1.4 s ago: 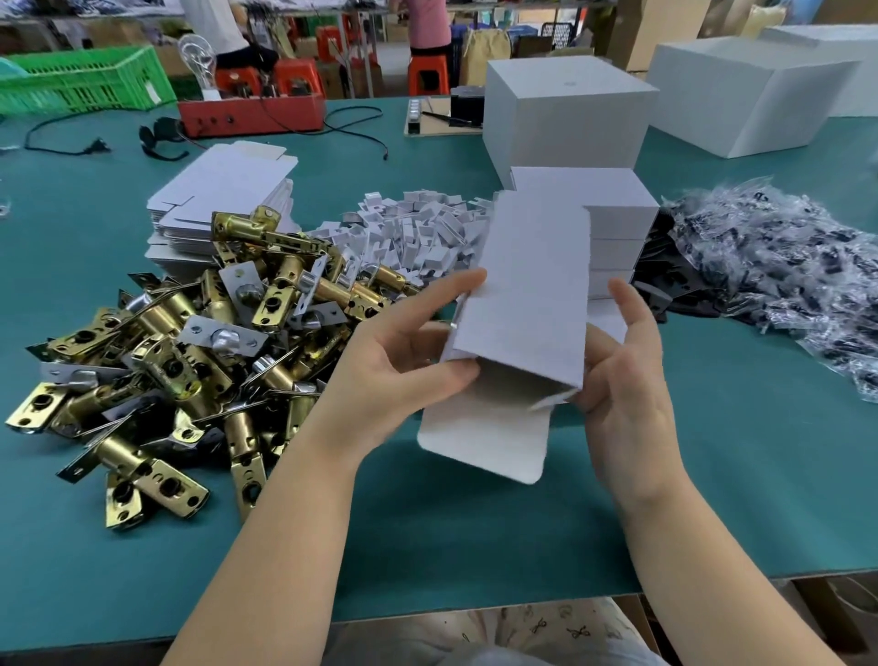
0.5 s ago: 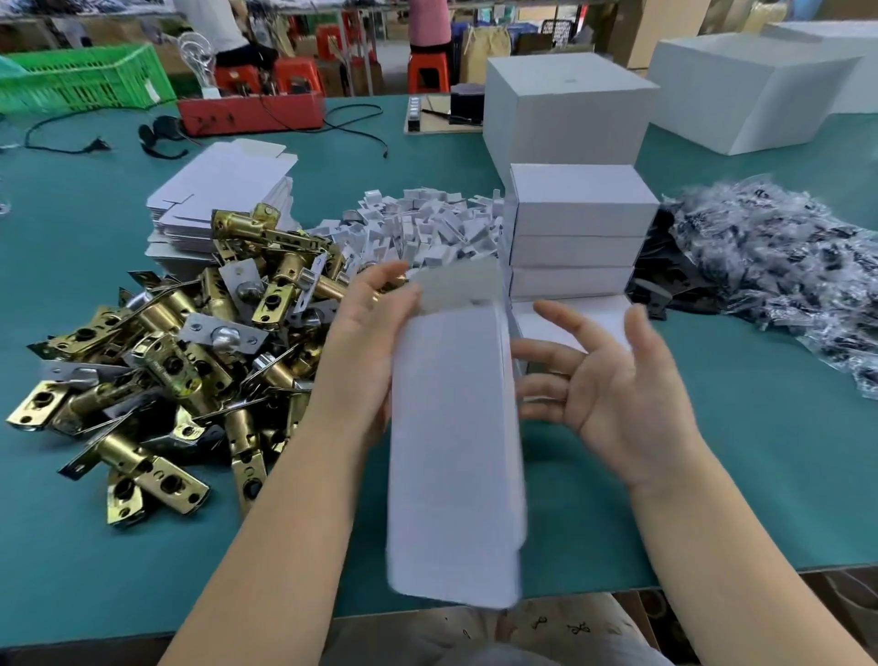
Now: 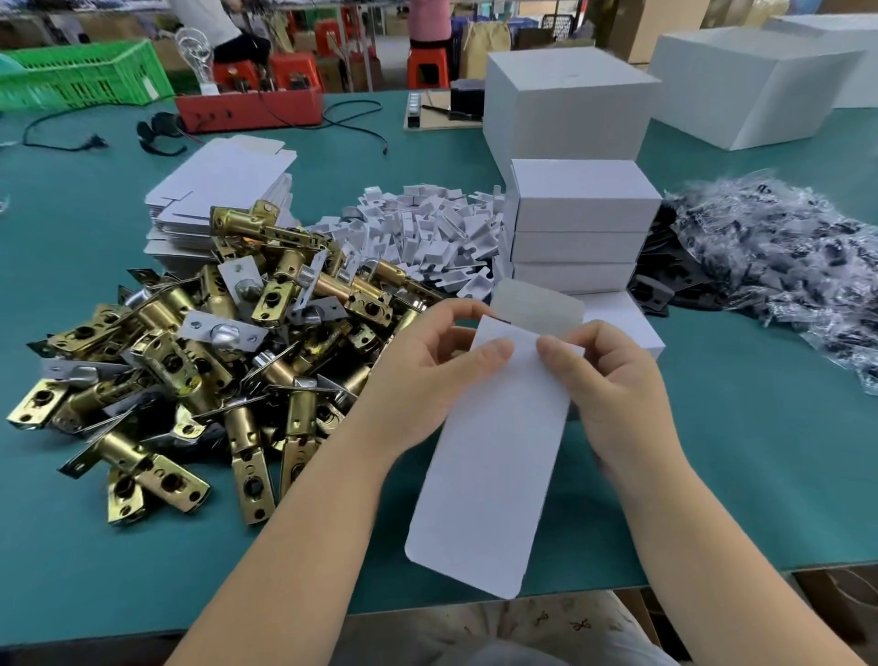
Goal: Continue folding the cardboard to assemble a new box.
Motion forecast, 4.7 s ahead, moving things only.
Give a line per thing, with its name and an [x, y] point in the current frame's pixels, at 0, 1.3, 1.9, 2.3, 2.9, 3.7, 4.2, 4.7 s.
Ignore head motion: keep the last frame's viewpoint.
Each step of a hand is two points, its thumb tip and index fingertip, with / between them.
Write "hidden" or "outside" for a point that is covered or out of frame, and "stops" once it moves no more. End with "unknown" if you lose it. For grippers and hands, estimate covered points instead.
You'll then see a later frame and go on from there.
small white cardboard box: [501, 419] [517, 367] [535, 294] [486, 311] [489, 310] [484, 305] [502, 346] [474, 324]
left hand: [508, 346]/[510, 327] [440, 352]/[491, 304] [500, 365]/[510, 295] [473, 323]/[478, 291] [493, 333]/[497, 305] [527, 355]/[525, 341] unknown
right hand: [537, 347]/[555, 364] [607, 337]/[628, 348] [613, 324]/[645, 258] [580, 316]/[590, 265] [608, 305]/[594, 277] [573, 311]/[571, 269] [582, 311]/[530, 331] [550, 339]/[504, 319]

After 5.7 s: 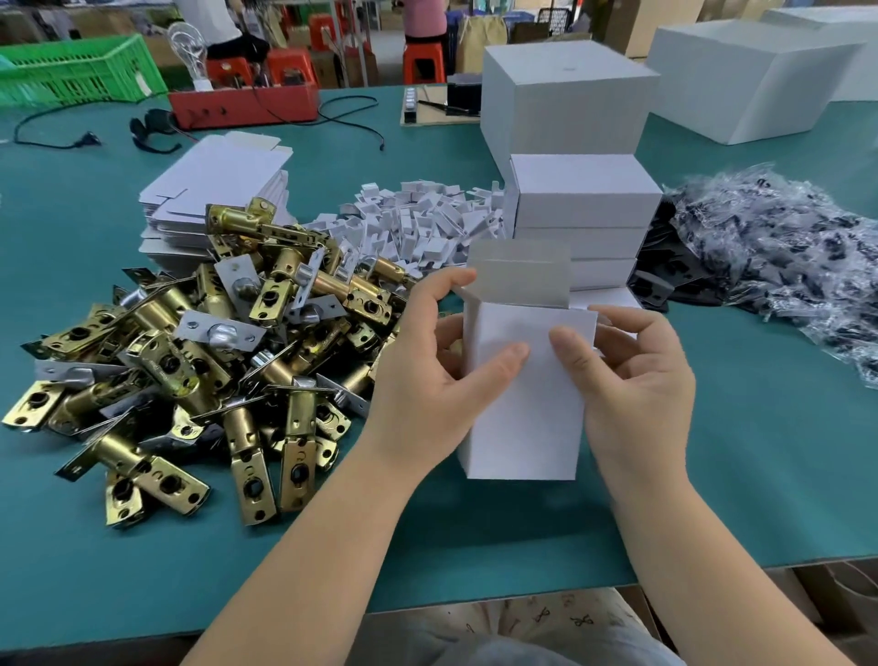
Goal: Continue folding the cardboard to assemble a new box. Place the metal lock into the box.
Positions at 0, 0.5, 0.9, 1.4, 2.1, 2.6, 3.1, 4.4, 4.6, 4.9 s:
small white cardboard box: [524, 387] [522, 347] [526, 338] [490, 396] [494, 388] [501, 370] [508, 394] [510, 398] stops
brass door latch: hidden hidden hidden hidden hidden hidden hidden [500, 299] [489, 305] [495, 341]
left hand: [525, 349]/[480, 277] [482, 305]/[434, 229] [504, 312]/[489, 252] [426, 314]/[441, 275] [514, 372]/[527, 324] [509, 372]/[513, 313] [433, 396]/[478, 318] [499, 294]/[479, 260] [477, 304]/[459, 278] [459, 329]/[519, 297]
right hand: [552, 331]/[592, 312] [550, 331]/[564, 277] [522, 351]/[578, 263] [506, 399]/[509, 291] [506, 378]/[553, 327] [514, 386]/[557, 286] [542, 375]/[530, 376] [541, 383]/[561, 295] stops

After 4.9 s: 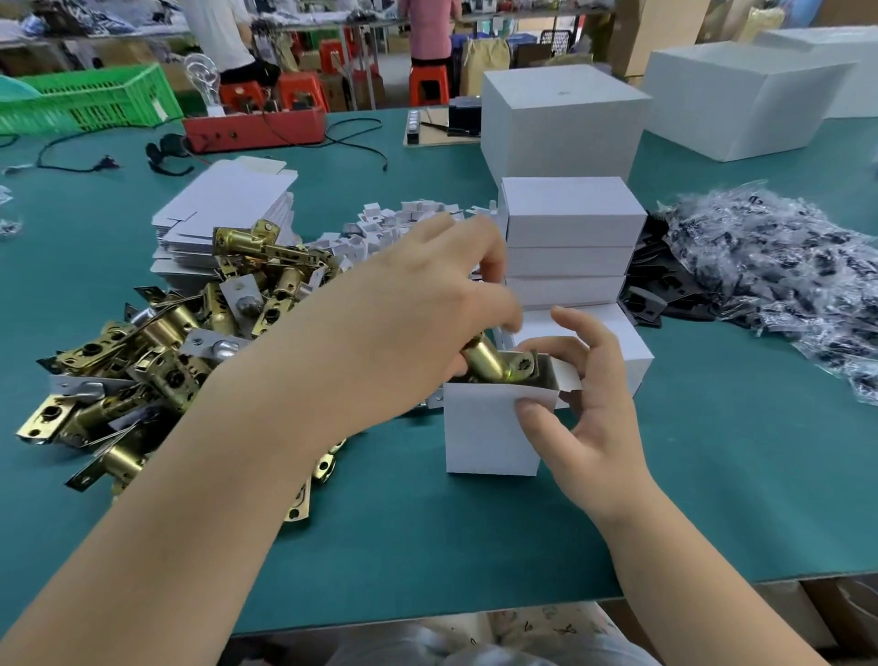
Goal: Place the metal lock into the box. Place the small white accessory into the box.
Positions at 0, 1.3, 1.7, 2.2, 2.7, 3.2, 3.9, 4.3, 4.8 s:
small white cardboard box: [494, 417] [500, 402] [484, 402] [481, 398] [480, 399] [480, 399] [479, 398] [490, 397] [490, 395]
brass door latch: [483, 357] [526, 369] [514, 367] [507, 362] [504, 366] [507, 362] [505, 364] [515, 362] [515, 359]
small white plastic piece: hidden hidden hidden hidden [387, 237] [474, 316] hidden hidden hidden
left hand: [449, 346]/[506, 315] [492, 437]/[492, 340] [477, 434]/[477, 345] [470, 430]/[471, 342] [469, 430]/[467, 335] [471, 431]/[476, 338] [469, 434]/[476, 338] [481, 430]/[480, 342] [480, 430]/[484, 339]
right hand: [528, 402]/[543, 315] [678, 256]/[666, 244] [416, 267]/[404, 283] [444, 283]/[445, 290] [404, 216]/[380, 225] [510, 302]/[487, 287] [593, 232]/[560, 235] [629, 310]/[650, 284] [631, 312]/[641, 293]

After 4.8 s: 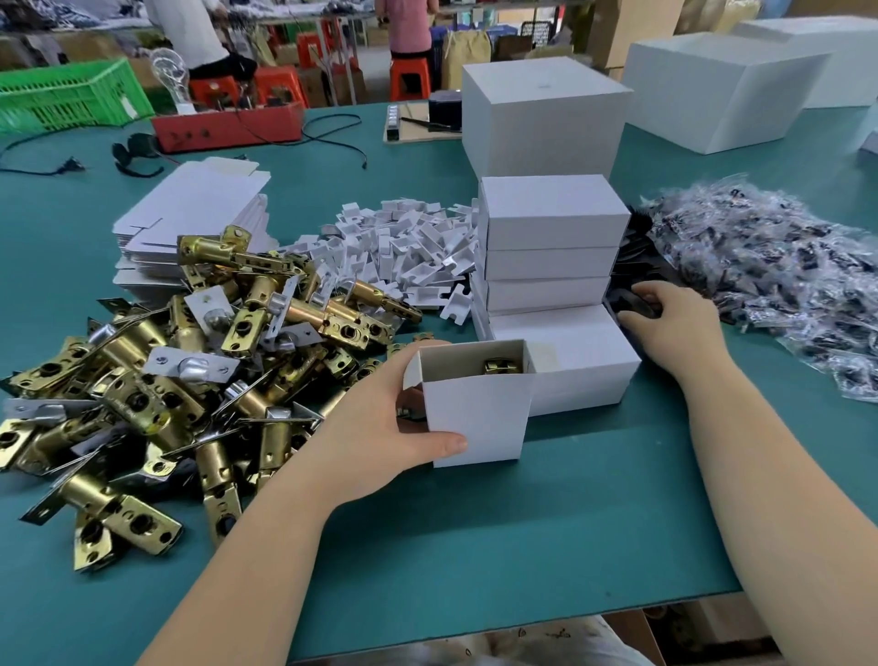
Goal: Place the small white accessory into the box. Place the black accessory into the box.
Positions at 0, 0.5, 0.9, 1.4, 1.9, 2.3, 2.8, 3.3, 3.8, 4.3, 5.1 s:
black strike plate: [631, 302] [629, 311] [665, 301] [664, 292] [667, 266] [617, 260] [485, 271] [449, 365] hidden hidden hidden
right hand: [619, 310]/[628, 290] [602, 317]/[614, 311] [666, 286]/[666, 289] [647, 294]/[646, 286] [666, 272]/[656, 252] [641, 217]/[630, 208] [496, 270]/[486, 231] [453, 351]/[452, 356] [610, 247]/[596, 225] [718, 319]/[734, 281] [735, 218]/[707, 228]

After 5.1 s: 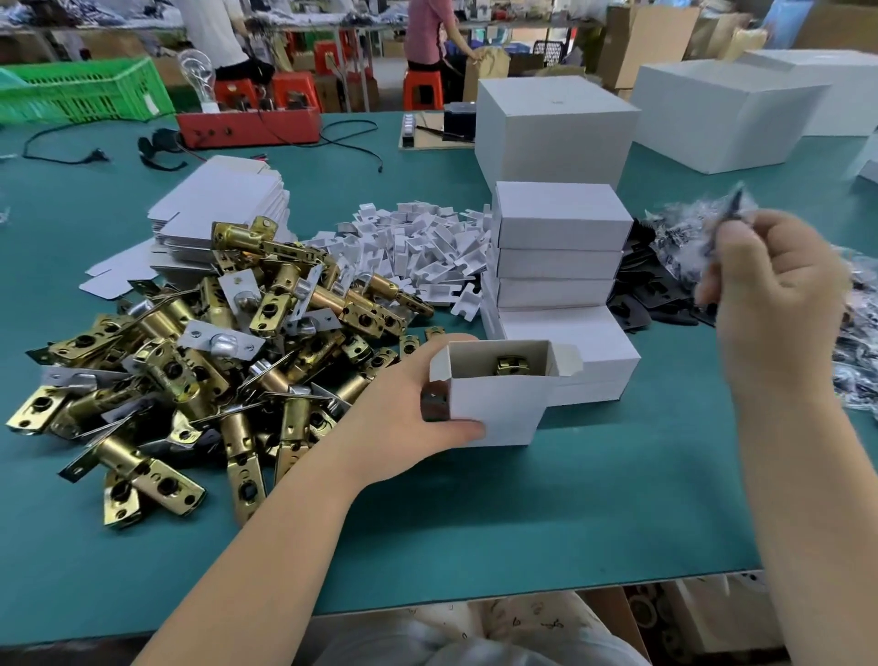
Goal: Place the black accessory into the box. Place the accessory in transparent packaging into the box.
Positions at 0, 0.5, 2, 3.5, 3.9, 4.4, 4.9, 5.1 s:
small clear bag of screws: [727, 233] [472, 338] hidden hidden hidden hidden hidden hidden
left hand: [488, 428]/[488, 334] [484, 421]/[486, 342] [416, 327]/[428, 288] [484, 363]/[483, 320] [464, 340]/[484, 316] [457, 344]/[482, 319] [473, 356]/[483, 335] [472, 356]/[475, 322]
right hand: [730, 225]/[704, 233] [480, 328]/[477, 312] [563, 340]/[540, 337] [517, 351]/[511, 330] [518, 336]/[508, 329] [517, 350]/[509, 325] [500, 365]/[501, 348] [510, 367]/[489, 344]

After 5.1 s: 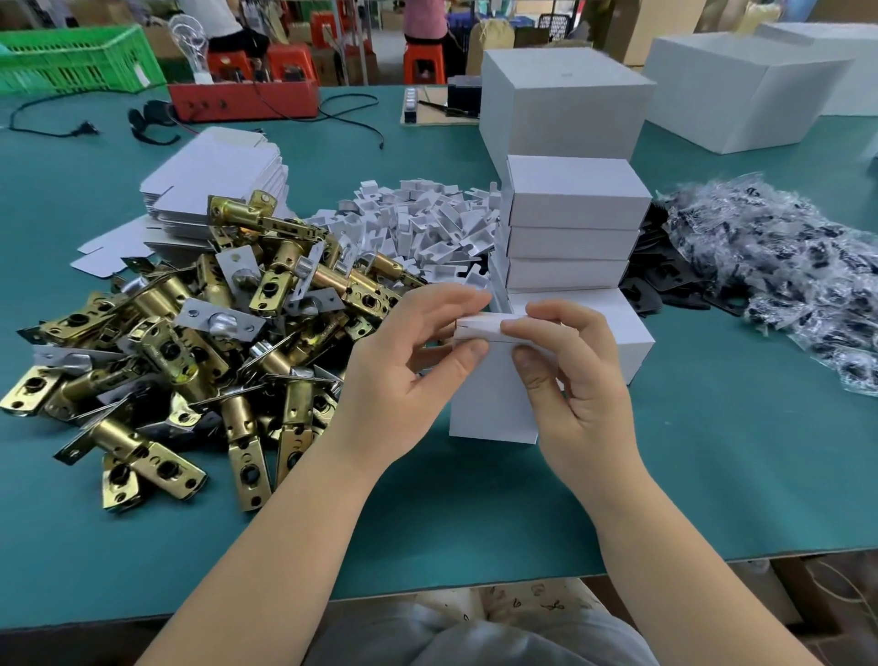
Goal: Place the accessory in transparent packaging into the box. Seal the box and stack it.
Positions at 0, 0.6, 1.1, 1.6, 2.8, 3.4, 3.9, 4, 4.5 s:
small white cardboard box: [497, 384] [496, 385] [502, 377] [477, 326] [577, 302] [579, 302] stops
left hand: [483, 338]/[487, 302] [487, 344]/[498, 317] [506, 408]/[496, 315] [465, 320]/[434, 291] [561, 435]/[515, 302] [560, 433]/[510, 304] [474, 338]/[481, 269] [418, 282]/[438, 231] [244, 162]/[228, 164]
right hand: [521, 350]/[501, 325] [522, 348]/[521, 326] [515, 351]/[555, 292] [457, 398]/[538, 295] [633, 307]/[639, 274] [639, 309]/[646, 271] [511, 368]/[490, 347] [469, 392]/[444, 367] [443, 416]/[424, 424]

